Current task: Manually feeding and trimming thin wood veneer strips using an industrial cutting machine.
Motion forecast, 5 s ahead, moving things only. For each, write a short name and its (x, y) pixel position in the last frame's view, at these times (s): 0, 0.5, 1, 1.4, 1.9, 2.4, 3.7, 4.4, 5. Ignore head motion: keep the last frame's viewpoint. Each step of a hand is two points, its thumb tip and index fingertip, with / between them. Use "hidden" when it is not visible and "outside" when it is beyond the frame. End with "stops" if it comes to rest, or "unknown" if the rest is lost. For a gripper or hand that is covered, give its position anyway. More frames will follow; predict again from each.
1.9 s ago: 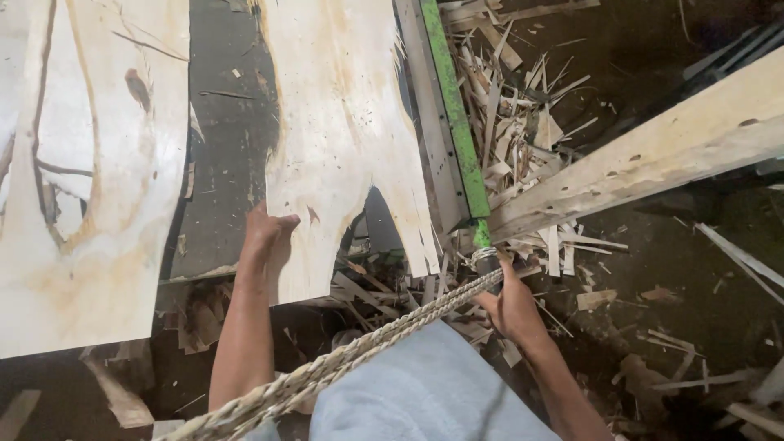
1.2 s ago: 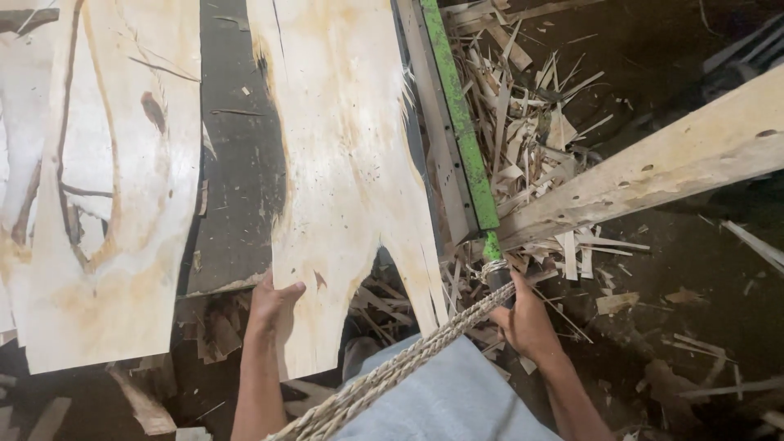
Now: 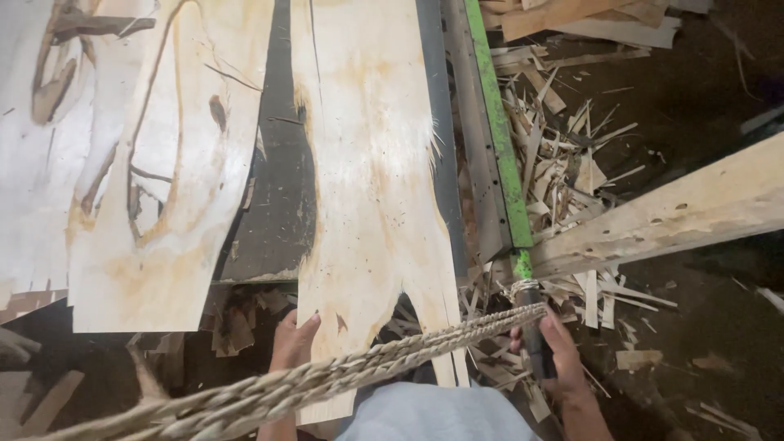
pale forked wood veneer sheet: (374, 178) (375, 165) (377, 145) (371, 135) (374, 138) (392, 139) (419, 162) (421, 162) (404, 162)
green cutter blade lever with black handle: (500, 153) (497, 132) stops
left hand: (318, 318)/(319, 310) (312, 310)/(311, 303) (349, 283)/(354, 279) (353, 260)/(375, 260) (327, 268)/(333, 268) (350, 274)/(348, 265) (382, 319)/(380, 301) (388, 328)/(390, 312) (368, 318)/(370, 306)
right hand: (540, 318)/(525, 303) (438, 329)/(441, 320) (418, 292)/(416, 285) (330, 303)/(347, 262) (465, 322)/(479, 303) (497, 330)/(499, 324) (536, 347)/(534, 343) (526, 351)/(520, 327) (526, 353)/(521, 325)

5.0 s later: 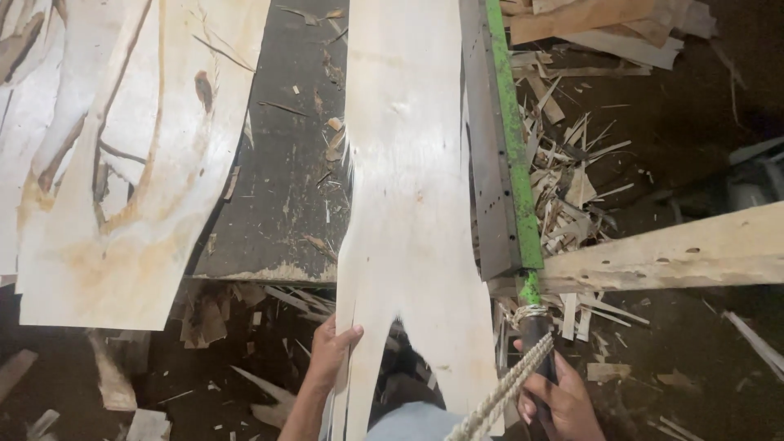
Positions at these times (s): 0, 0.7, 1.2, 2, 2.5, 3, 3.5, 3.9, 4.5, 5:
pale forked wood veneer sheet: (408, 165) (411, 142) (408, 135) (415, 96) (412, 101) (401, 110) (408, 142) (411, 141) (406, 129) (405, 126)
green cutter blade lever with black handle: (514, 147) (517, 143) (515, 144) (504, 146) (503, 151) (501, 153) (520, 180) (524, 176) (521, 159) (524, 157)
left hand: (359, 329)/(361, 314) (365, 293)/(362, 276) (361, 278)/(354, 260) (376, 212)/(373, 201) (375, 214)/(370, 199) (362, 229)/(360, 213) (359, 257)/(337, 235) (458, 294)/(429, 249) (448, 278)/(429, 238) (435, 244)/(427, 234)
right hand: (525, 380)/(518, 348) (522, 375)/(518, 350) (525, 376)/(521, 350) (497, 361)/(506, 357) (503, 352)/(510, 344) (499, 355)/(507, 339) (508, 363)/(519, 337) (510, 352)/(514, 339) (505, 356)/(514, 336) (503, 355)/(513, 338)

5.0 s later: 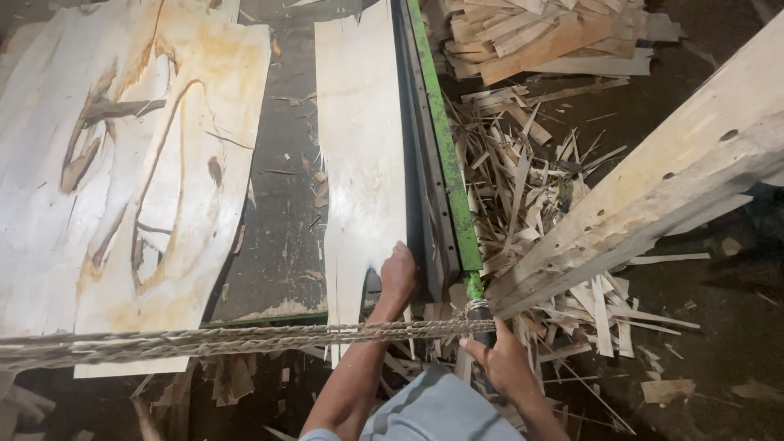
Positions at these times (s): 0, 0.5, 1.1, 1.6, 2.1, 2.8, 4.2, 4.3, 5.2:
pale forked wood veneer sheet: (364, 165) (357, 159) (365, 187) (365, 190) (386, 193) (387, 181) (392, 193) (390, 193) (351, 206)
green cutter blade lever with black handle: (448, 165) (450, 168) (436, 165) (435, 161) (433, 164) (428, 156) (442, 170) stops
left hand: (411, 259)/(402, 252) (341, 266)/(342, 246) (351, 307)/(340, 274) (353, 330)/(346, 298) (379, 325)/(371, 300) (392, 296)/(383, 270) (359, 327)/(352, 303) (359, 324)/(352, 298) (328, 335)/(319, 309)
right hand: (466, 339)/(479, 325) (466, 340)/(475, 331) (456, 341)/(464, 332) (452, 347)/(459, 331) (454, 349)/(461, 329) (450, 351)/(459, 331) (453, 350)/(461, 345) (461, 353)/(467, 345) (423, 351)/(424, 330)

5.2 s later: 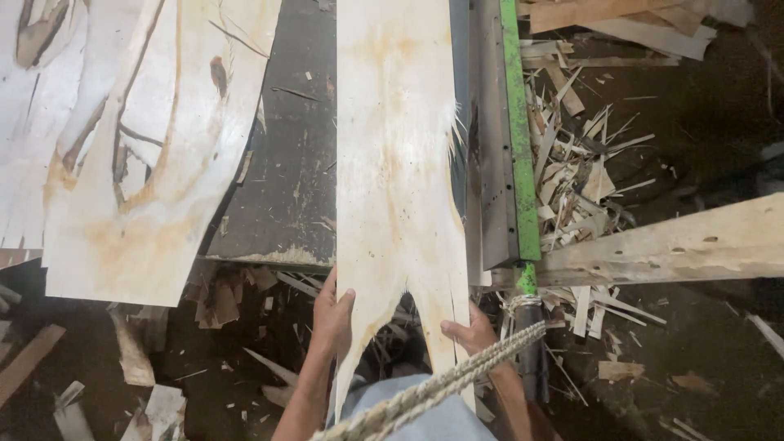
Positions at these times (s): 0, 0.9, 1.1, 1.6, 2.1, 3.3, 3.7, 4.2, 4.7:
pale forked wood veneer sheet: (396, 153) (412, 159) (404, 157) (420, 137) (378, 126) (426, 143) (437, 141) (437, 139) (413, 128)
green cutter blade lever with black handle: (518, 141) (518, 141) (518, 141) (518, 141) (518, 141) (531, 131) (534, 128) (529, 134) (514, 144)
left hand: (353, 292)/(344, 262) (367, 296)/(361, 266) (362, 293)/(356, 269) (405, 254)/(416, 252) (324, 250)/(341, 252) (386, 291)/(380, 272) (391, 282)/(385, 263) (401, 273)/(392, 253) (379, 254)/(370, 236)
right hand: (445, 322)/(446, 299) (462, 325)/(463, 311) (452, 320)/(458, 295) (419, 298)/(420, 272) (401, 315)/(404, 292) (523, 346)/(528, 315) (521, 345)/(527, 313) (517, 344)/(522, 315) (508, 353)/(521, 312)

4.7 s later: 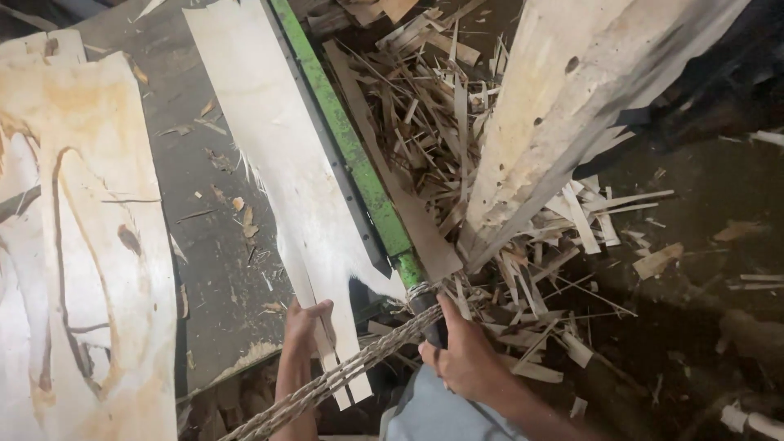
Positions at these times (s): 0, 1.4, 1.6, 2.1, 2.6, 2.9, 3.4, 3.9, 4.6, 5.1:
pale forked wood veneer sheet: (296, 184) (294, 197) (289, 194) (289, 196) (292, 192) (302, 179) (327, 168) (317, 195) (327, 183) (306, 167)
green cutter blade lever with black handle: (350, 159) (355, 171) (353, 171) (351, 174) (355, 177) (373, 174) (387, 142) (355, 134) (358, 139) (349, 157)
left hand: (328, 303)/(318, 289) (339, 323)/(328, 307) (337, 322)/(326, 307) (338, 323)/(328, 308) (340, 321)/(331, 307) (335, 318)/(327, 304) (350, 298)/(339, 279) (357, 323)/(338, 299) (361, 296)/(347, 274) (357, 293)/(344, 276)
right hand: (421, 347)/(433, 298) (422, 359)/(439, 310) (419, 359)/(437, 310) (419, 362)/(438, 308) (421, 361)/(438, 304) (427, 359)/(442, 306) (447, 334)/(449, 312) (457, 333)/(454, 305) (438, 334)/(446, 309) (419, 335)/(437, 297)

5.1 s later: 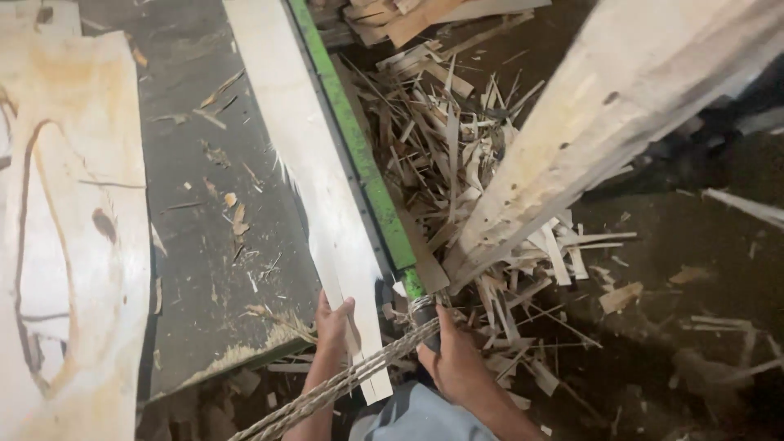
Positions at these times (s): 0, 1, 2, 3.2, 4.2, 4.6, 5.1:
pale forked wood veneer sheet: (312, 172) (308, 182) (326, 176) (340, 186) (316, 179) stops
green cutter blade lever with black handle: (363, 165) (365, 173) (362, 148) (368, 153) (365, 176) stops
left hand: (352, 301)/(340, 284) (350, 297)/(336, 281) (359, 301)/(349, 283) (377, 330)/(367, 310) (371, 318)/(361, 301) (370, 315)/(363, 305) (371, 314)/(369, 311)
right hand: (422, 345)/(439, 308) (421, 349)/(438, 307) (440, 348)/(441, 317) (434, 341)/(441, 320) (415, 364)/(434, 325) stops

